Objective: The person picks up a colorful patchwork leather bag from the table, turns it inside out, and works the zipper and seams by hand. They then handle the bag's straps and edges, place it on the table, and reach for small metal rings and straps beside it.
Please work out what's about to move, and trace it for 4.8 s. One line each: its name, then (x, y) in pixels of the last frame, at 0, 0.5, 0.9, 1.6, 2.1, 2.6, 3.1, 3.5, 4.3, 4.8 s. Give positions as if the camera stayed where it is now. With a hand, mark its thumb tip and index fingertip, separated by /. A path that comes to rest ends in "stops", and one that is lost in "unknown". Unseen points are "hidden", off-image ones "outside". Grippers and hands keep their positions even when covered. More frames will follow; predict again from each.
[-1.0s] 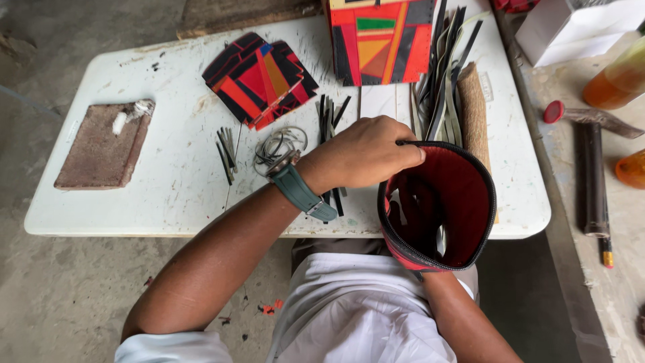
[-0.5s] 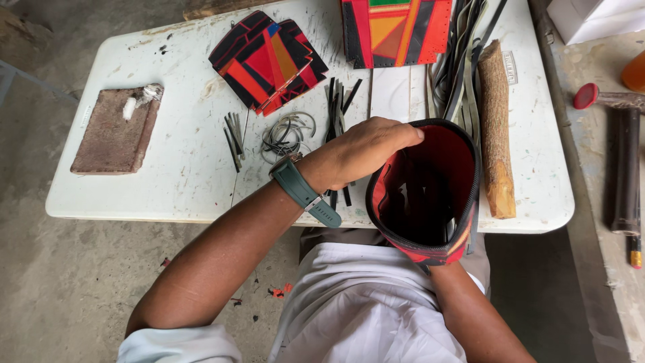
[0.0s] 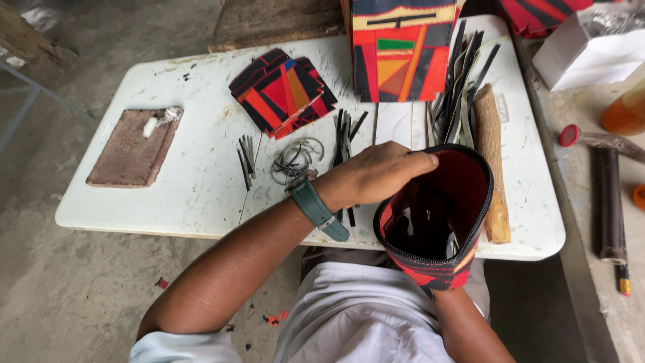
colorful patchwork leather bag with red lining: (433, 217) (457, 217) (467, 211) (418, 223) (417, 222) (416, 224) (438, 209) (445, 218) (399, 186) (397, 176)
left hand: (432, 161)/(420, 183) (455, 165)/(453, 161) (462, 161)/(450, 175) (383, 182)/(382, 179) (383, 182)/(378, 181) (385, 187)/(376, 182) (404, 157)/(400, 152) (411, 156)/(407, 151) (392, 119)/(387, 117) (368, 107)/(365, 109)
right hand: (395, 217)/(416, 189) (403, 210)/(439, 179) (399, 222)/(428, 193) (374, 233)/(390, 207) (373, 232)/(389, 206) (375, 228)/(391, 203) (395, 201)/(422, 176) (387, 200)/(407, 175) (411, 245)/(415, 229) (396, 227)/(397, 209)

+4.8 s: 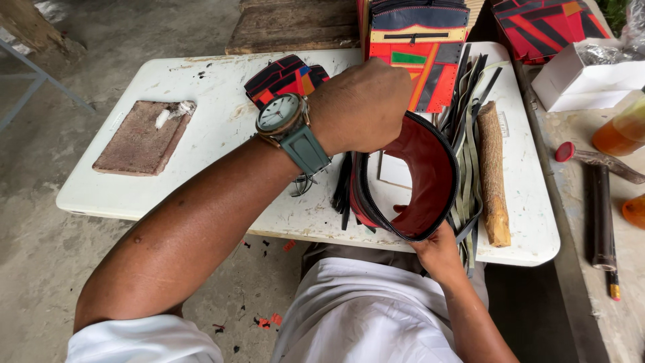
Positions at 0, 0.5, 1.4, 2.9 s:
colorful patchwork leather bag with red lining: (404, 179) (400, 196) (428, 237) (250, 232)
left hand: (386, 110)/(382, 112) (376, 128)/(368, 130) (385, 193)/(392, 181) (187, 214)/(222, 191)
right hand: (399, 230)/(400, 214) (418, 229)/(423, 205) (497, 186)/(503, 173) (282, 249)/(271, 222)

